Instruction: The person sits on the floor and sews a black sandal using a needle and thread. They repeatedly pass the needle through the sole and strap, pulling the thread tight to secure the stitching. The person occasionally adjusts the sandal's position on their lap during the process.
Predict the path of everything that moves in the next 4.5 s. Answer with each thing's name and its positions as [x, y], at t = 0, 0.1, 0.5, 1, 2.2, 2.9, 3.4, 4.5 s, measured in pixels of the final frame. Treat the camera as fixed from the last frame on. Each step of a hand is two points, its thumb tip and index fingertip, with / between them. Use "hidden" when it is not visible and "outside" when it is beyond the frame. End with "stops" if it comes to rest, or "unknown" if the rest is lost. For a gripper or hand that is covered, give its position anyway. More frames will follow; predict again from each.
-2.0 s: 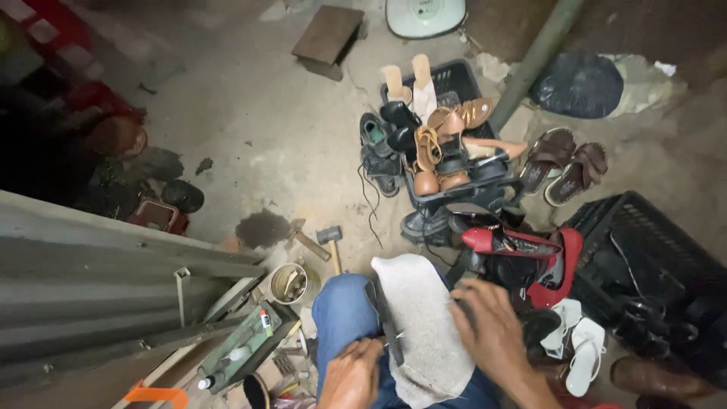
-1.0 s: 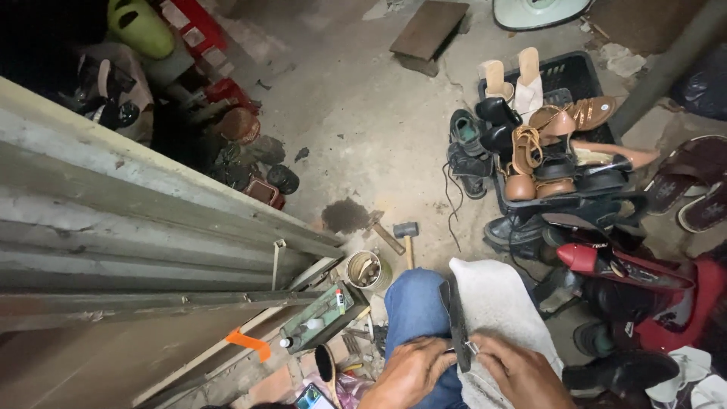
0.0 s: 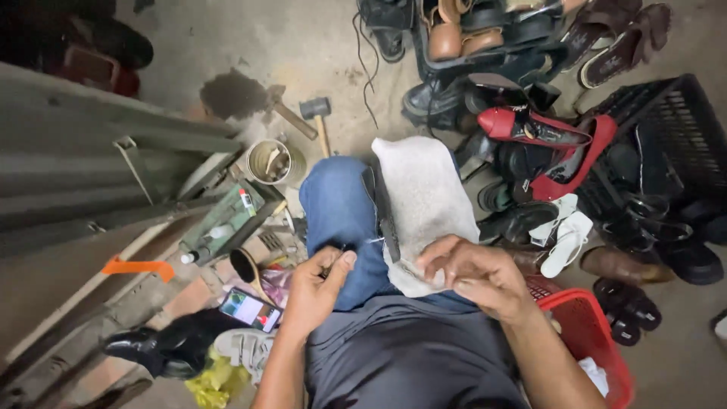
black sandal with white stitching: [383, 214] [383, 214] [390, 218] [397, 217] [406, 218] [383, 215] [389, 221] [386, 315]
sewing awl needle: [344, 248] [345, 251] [378, 245] hidden hidden [375, 253] [379, 261] hidden
white sewing thread: [376, 240] [377, 241] [392, 239] [401, 240] [386, 248] [397, 238] [339, 250] [405, 281]
left hand: [349, 256]/[343, 277] [349, 258]/[350, 273] [382, 248]/[387, 236] [391, 261]/[389, 277] [363, 267]/[369, 268] [371, 262]/[380, 246] [382, 261]/[395, 241] [389, 327]/[375, 330]
right hand: [455, 286]/[446, 286] [415, 289]/[407, 252] [402, 254]/[402, 212] [419, 241]/[418, 210] [418, 257]/[427, 228] [406, 241]/[407, 241] [402, 263]/[417, 249] [462, 317]/[443, 290]

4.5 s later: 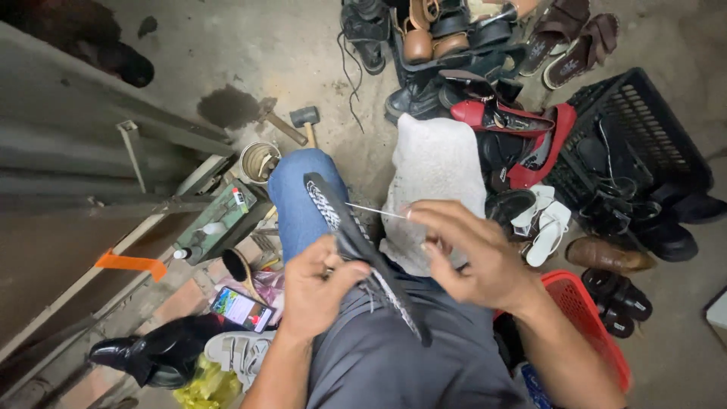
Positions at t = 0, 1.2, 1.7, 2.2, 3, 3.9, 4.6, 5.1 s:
black sandal with white stitching: [363, 252] [536, 304] [434, 191] [447, 193] [444, 182] [445, 175] [375, 214] [346, 237]
sewing awl needle: hidden hidden [329, 216] [380, 173] [380, 179] [381, 176] hidden hidden
white sewing thread: [377, 210] [360, 274] [376, 235] [390, 203] [390, 203] [390, 203] [400, 193] [375, 209]
left hand: [367, 265]/[354, 269] [336, 273]/[332, 249] [329, 243]/[331, 220] [365, 190]/[380, 174] [361, 202]/[376, 185] [363, 197]/[379, 180] [348, 202]/[357, 211] [346, 219]/[346, 207]
right hand: [431, 245]/[411, 215] [583, 322]/[558, 251] [451, 191]/[451, 177] [464, 192]/[463, 177] [443, 188]/[445, 186] [441, 185]/[440, 177] [387, 192]/[374, 162] [378, 260]/[354, 194]

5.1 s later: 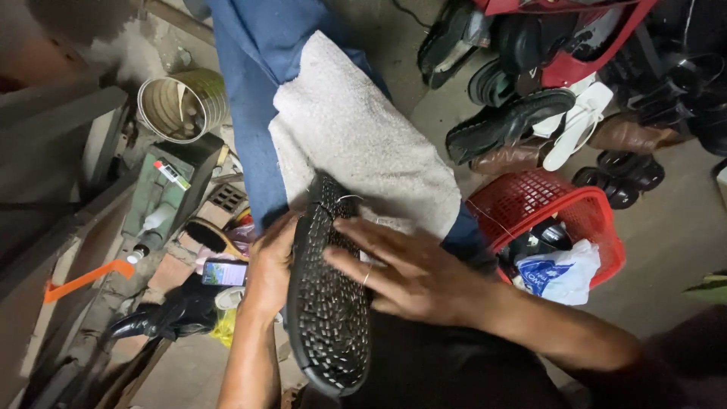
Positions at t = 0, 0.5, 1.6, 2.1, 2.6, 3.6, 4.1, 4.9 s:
black sandal with white stitching: [329, 290] [344, 270] [342, 268] [341, 265] [328, 269] [354, 219] [357, 234] [368, 224]
sewing awl needle: hidden hidden hidden [293, 198] [276, 229] [283, 236] [289, 207] [329, 222]
white sewing thread: [361, 233] [350, 192] [337, 204] [334, 199] [319, 204] [315, 195] [304, 181] [349, 198]
left hand: [323, 241]/[319, 224] [301, 217]/[318, 223] [297, 216]/[309, 227] [292, 215]/[306, 214] [289, 224]/[273, 239] [298, 243]/[269, 254] [291, 224]/[299, 206] [321, 223]/[319, 214]
right hand: [376, 297]/[327, 258] [342, 204]/[340, 199] [349, 219]/[332, 212] [346, 210]/[311, 178] [326, 209]/[289, 172] [364, 277]/[362, 221] [438, 268]/[447, 291] [398, 267]/[396, 214]

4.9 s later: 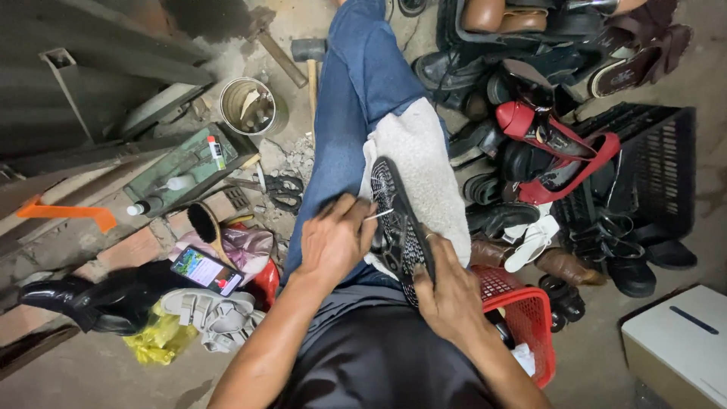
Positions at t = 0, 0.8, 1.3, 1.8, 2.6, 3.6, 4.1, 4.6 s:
black sandal with white stitching: [401, 231] [398, 238] [400, 233] [399, 234] [467, 343] [554, 364] [539, 291] [527, 251]
sewing awl needle: [377, 215] [296, 212] [345, 211] [388, 210] hidden hidden [346, 252] [462, 244]
white sewing thread: [381, 214] [330, 209] [324, 199] [325, 200] [384, 283] stops
left hand: [373, 213]/[370, 208] [304, 223]/[304, 222] [369, 215]/[378, 196] [363, 214]/[380, 198] [357, 316]/[370, 301] [393, 348]/[391, 327] [345, 288]/[344, 253] [432, 273]/[452, 248]
right hand: [420, 268]/[425, 229] [522, 230]/[516, 268] [410, 320]/[429, 233] [403, 316]/[421, 266] [560, 395]/[540, 377] [566, 394]/[571, 365] [540, 312]/[553, 280] [525, 263]/[527, 240]

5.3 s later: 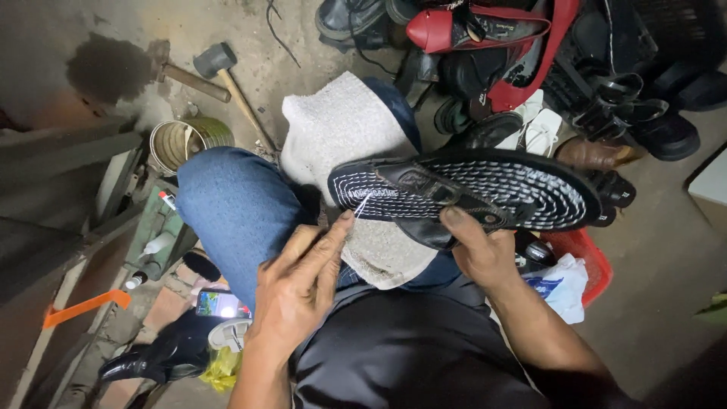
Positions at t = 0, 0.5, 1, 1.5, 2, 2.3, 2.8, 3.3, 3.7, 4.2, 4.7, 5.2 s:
black sandal with white stitching: [463, 194] [340, 276] [315, 284] [330, 282] [323, 279] [325, 276] [324, 283] [332, 278] [320, 275] [322, 271] [333, 251] [331, 262]
sewing awl needle: [359, 208] hidden hidden hidden hidden hidden hidden hidden [244, 250] [270, 221] [280, 254] [302, 239]
white sewing thread: [375, 264] [350, 251] [334, 256] [336, 215] [370, 260] [324, 208] [327, 206] [339, 210] [315, 213] [293, 214] [294, 214] [311, 222]
left hand: [333, 248]/[347, 217] [269, 252]/[293, 232] [272, 237]/[276, 255] [278, 243]/[283, 233] [274, 229]/[286, 228] [284, 226]/[297, 225] [272, 234]/[292, 229] [283, 231]/[296, 226] [259, 269]/[228, 278] [267, 237]/[265, 244] [268, 271]/[267, 257] [305, 244]/[313, 242]
right hand: [445, 212]/[435, 193] [334, 258]/[314, 235] [341, 309]/[303, 246] [346, 220]/[334, 204] [361, 241]/[351, 228] [322, 233]/[310, 224] [320, 223]/[307, 204] [347, 220]/[329, 174] [338, 214]/[329, 199] [327, 393]/[326, 244] [382, 275]/[361, 221] [363, 284]/[350, 237]

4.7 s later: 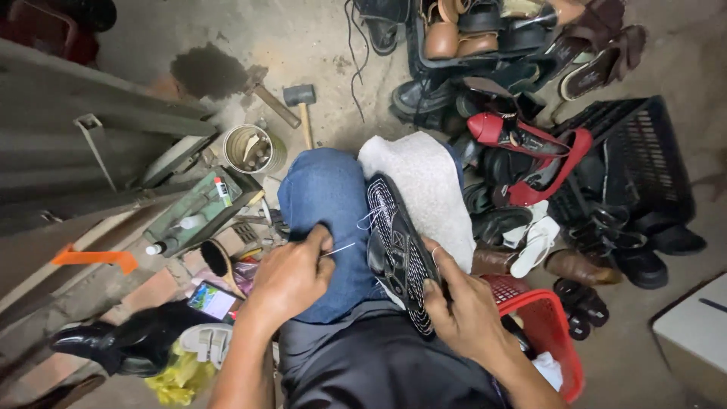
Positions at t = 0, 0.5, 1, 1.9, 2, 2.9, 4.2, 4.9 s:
black sandal with white stitching: [400, 252] [395, 261] [404, 260] [396, 268] [396, 268] [393, 261] [441, 248] [441, 250]
sewing awl needle: [337, 250] [368, 240] [371, 240] hidden hidden hidden [396, 233] [400, 230]
white sewing thread: [368, 218] [377, 230] [376, 229] [333, 231] [339, 229] [315, 224] [348, 224] [348, 224]
left hand: [324, 260]/[324, 249] [370, 244]/[376, 246] [365, 231]/[352, 244] [282, 253]/[274, 233] [322, 250]/[318, 225] [363, 245]/[374, 232] [379, 258]/[395, 239] [378, 254]/[397, 236]
right hand: [430, 286]/[425, 238] [411, 290]/[412, 248] [440, 282]/[435, 246] [559, 229]/[555, 257] [519, 241]/[537, 227] [473, 241]/[468, 261] [493, 273]/[477, 260] [491, 281]/[476, 267]

